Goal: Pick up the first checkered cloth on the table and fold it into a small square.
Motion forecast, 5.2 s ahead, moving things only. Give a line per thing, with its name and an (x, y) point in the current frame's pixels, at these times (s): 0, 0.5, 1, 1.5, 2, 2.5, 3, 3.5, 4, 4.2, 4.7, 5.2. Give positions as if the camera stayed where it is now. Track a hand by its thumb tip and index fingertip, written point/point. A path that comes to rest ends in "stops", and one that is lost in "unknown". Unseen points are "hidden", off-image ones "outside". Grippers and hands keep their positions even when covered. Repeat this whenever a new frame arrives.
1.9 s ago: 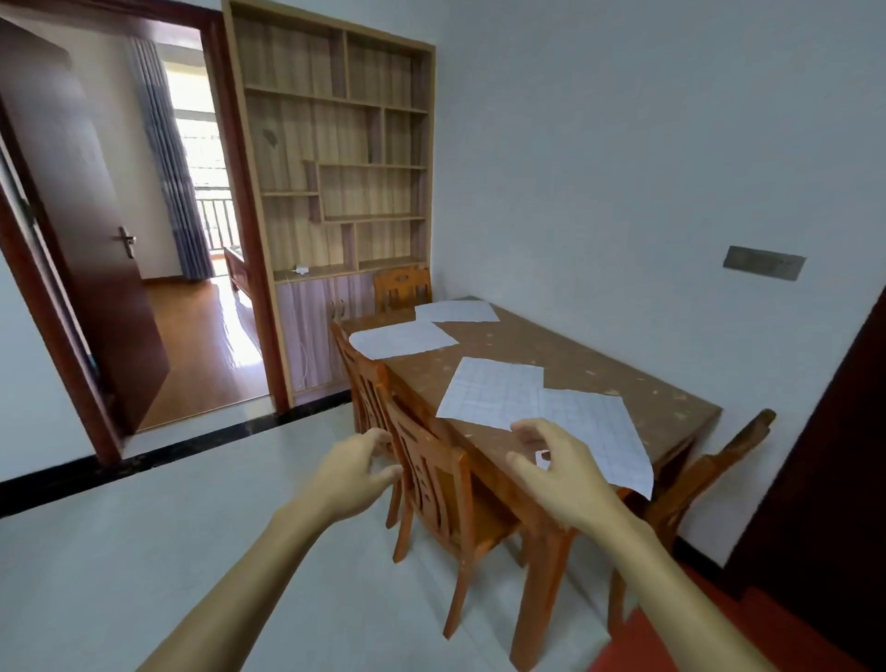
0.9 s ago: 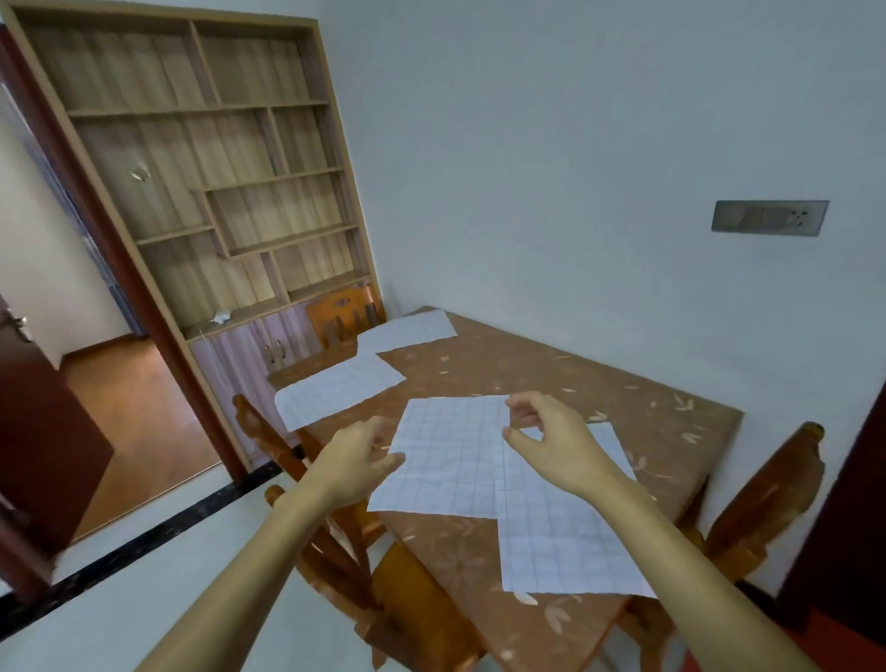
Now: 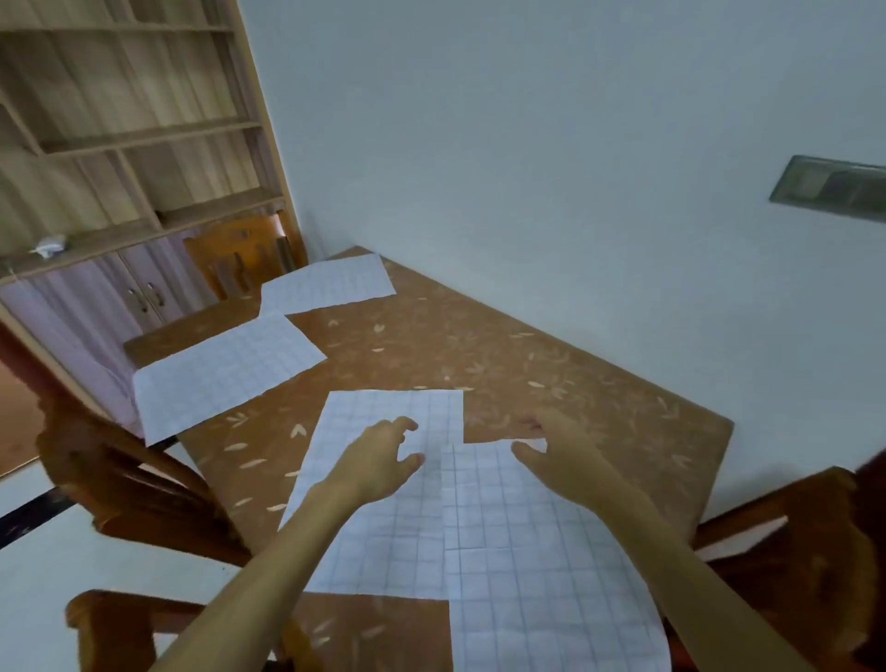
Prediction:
white checkered cloth: (537, 551) (537, 551) (537, 551) (537, 551) (542, 560) (523, 495) (483, 445) (507, 477) (514, 593) (475, 588) (524, 541) (443, 550)
left hand: (424, 453)/(414, 424) (493, 539)/(484, 520) (494, 494)/(486, 487) (505, 463)/(503, 433) (490, 456)/(480, 444) (452, 413)/(432, 423) (396, 341)/(380, 375) (416, 318)/(411, 374) (402, 269)/(446, 305) (388, 268)/(443, 296) (368, 345)/(357, 322) (341, 329)/(364, 324)
right hand: (518, 444)/(516, 424) (545, 520)/(540, 501) (571, 482)/(562, 473) (556, 452)/(547, 433) (558, 454)/(557, 452) (552, 389)/(556, 402) (520, 358)/(532, 360) (472, 341)/(468, 346) (421, 388)/(426, 328) (448, 327)/(414, 297) (528, 272)/(502, 254) (514, 310)/(507, 321)

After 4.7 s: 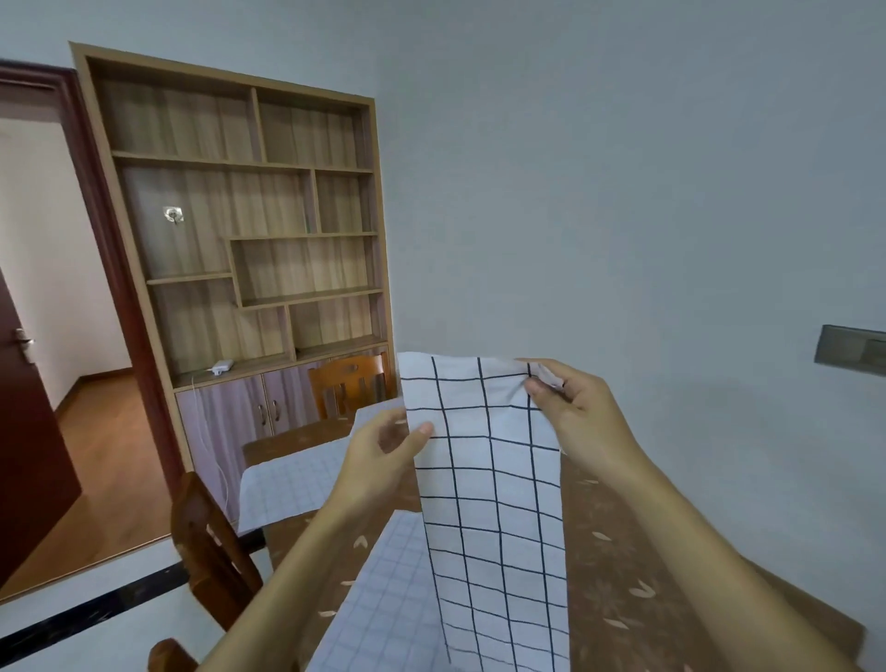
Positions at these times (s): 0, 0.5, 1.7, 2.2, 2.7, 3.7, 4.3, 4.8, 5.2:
white checkered cloth: (491, 515) (443, 506) (439, 490) (483, 484) (458, 506) (446, 494) (468, 492) (456, 493) (472, 489)
left hand: (427, 422)/(423, 411) (412, 405)/(426, 404) (395, 374)/(399, 360) (395, 405)/(397, 367) (386, 392)/(398, 383) (398, 390)/(393, 365) (409, 414)/(409, 382) (393, 400)/(406, 384) (380, 418)/(398, 398)
right hand: (528, 380)/(506, 364) (522, 407)/(514, 410) (523, 356)/(507, 336) (498, 378)/(497, 363) (519, 401)/(505, 383) (533, 384)/(503, 366) (496, 391)/(498, 389) (500, 414)/(483, 404) (507, 407)/(490, 387)

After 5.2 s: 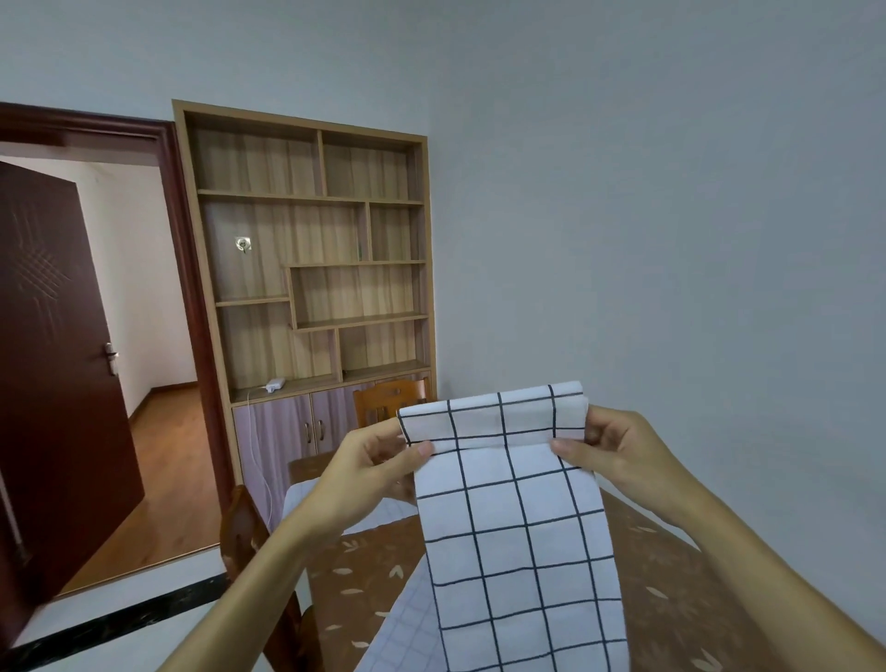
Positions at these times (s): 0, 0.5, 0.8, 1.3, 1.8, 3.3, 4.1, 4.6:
white checkered cloth: (516, 527) (492, 522) (482, 512) (508, 522) (522, 516) (505, 527) (502, 605) (502, 614)
left hand: (425, 445)/(443, 426) (409, 423)/(424, 425) (426, 433)/(422, 402) (433, 439)/(446, 426) (446, 460)/(452, 431) (445, 482)/(453, 450) (450, 539)/(458, 539) (442, 570)/(443, 524)
right hand: (556, 442)/(538, 420) (580, 428)/(541, 437) (540, 438)/(531, 409) (555, 424)/(541, 411) (556, 431)/(540, 418) (546, 470)/(536, 454) (596, 536)/(560, 533) (549, 570)/(537, 551)

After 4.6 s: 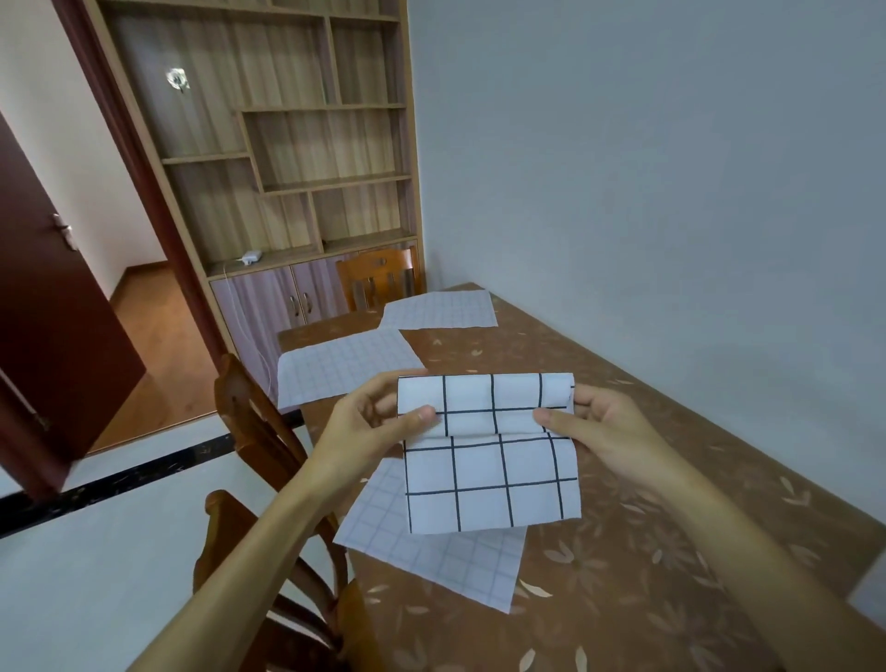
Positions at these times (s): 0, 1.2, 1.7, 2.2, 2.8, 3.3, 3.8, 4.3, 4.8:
white checkered cloth: (489, 452) (484, 424) (496, 452) (496, 457) (513, 478) (541, 513) (648, 565) (719, 595) (717, 590)
left hand: (428, 415)/(428, 373) (463, 452)/(466, 432) (486, 439)/(497, 437) (476, 452)/(491, 434) (475, 452)/(498, 442) (521, 490)/(526, 479) (625, 564)/(623, 561) (685, 592)/(690, 582) (663, 642)/(682, 603)
right hand: (538, 412)/(526, 395) (585, 367)/(539, 380) (505, 449)/(490, 441) (511, 445)/(492, 445) (527, 458)/(506, 442) (541, 502)/(533, 487) (662, 572)/(649, 567) (730, 620)/(751, 614) (697, 608)/(703, 592)

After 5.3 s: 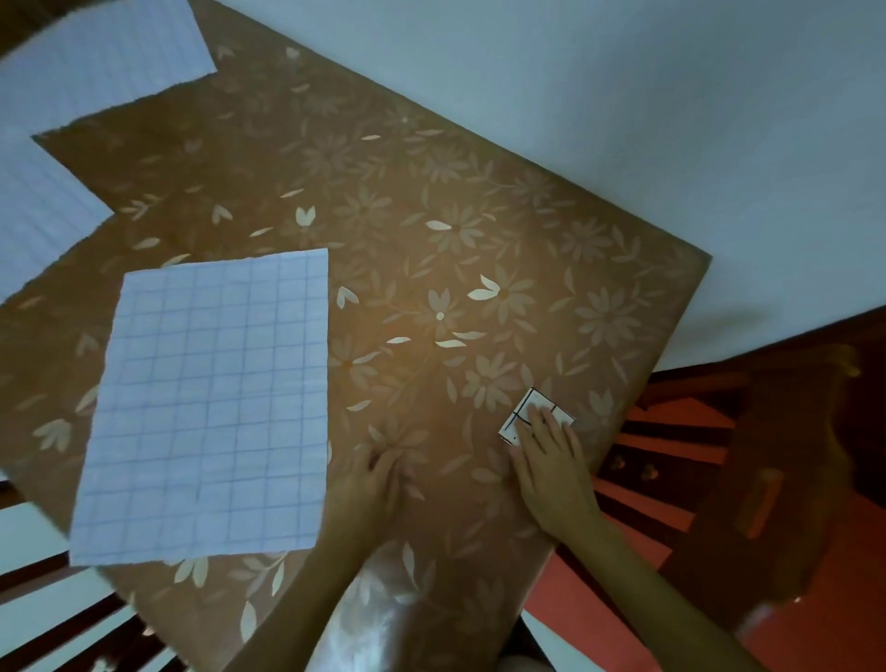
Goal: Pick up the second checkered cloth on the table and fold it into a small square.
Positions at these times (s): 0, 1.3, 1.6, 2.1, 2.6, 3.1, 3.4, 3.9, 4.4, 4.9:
white checkered cloth: (210, 405) (218, 396) (237, 449) (318, 435) (322, 440) (294, 421) (252, 430) (19, 471) outside outside
left hand: (395, 467)/(396, 460) (278, 498)/(265, 469) (315, 485)/(315, 495) (232, 474)/(179, 484) (221, 418)/(196, 442) (146, 419)/(153, 452) (23, 471)/(114, 441) outside unknown
right hand: (517, 439)/(520, 428) (283, 425)/(302, 404) (292, 414)/(303, 422) (379, 416)/(398, 389) (363, 378)/(389, 372) (364, 327)/(357, 333) (333, 337)/(316, 319) (246, 514)/(259, 483) unknown

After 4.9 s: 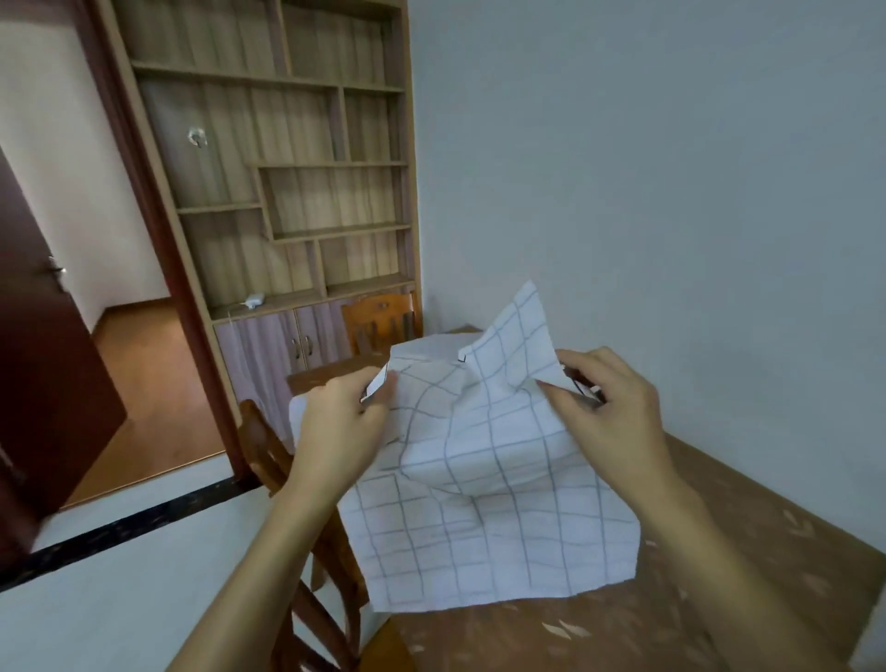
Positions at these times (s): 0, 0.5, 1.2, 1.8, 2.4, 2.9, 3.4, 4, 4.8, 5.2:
white checkered cloth: (487, 468) (511, 484) (514, 481) (503, 457) (597, 497) (574, 446) (506, 395) (471, 383) (517, 421) hidden
left hand: (386, 369)/(382, 400) (343, 394)/(353, 406) (354, 363)/(361, 406) (328, 362)/(340, 380) (528, 462)/(476, 318) (469, 332)/(487, 310) (441, 276)/(455, 269) (387, 277)/(392, 263) (371, 308)/(376, 311) unknown
right hand: (541, 383)/(540, 362) (600, 365)/(644, 395) (620, 350)/(626, 369) (611, 340)/(639, 366) (587, 321)/(602, 332) (573, 437)/(596, 346) (570, 436)/(588, 424) (603, 408)/(616, 412) unknown

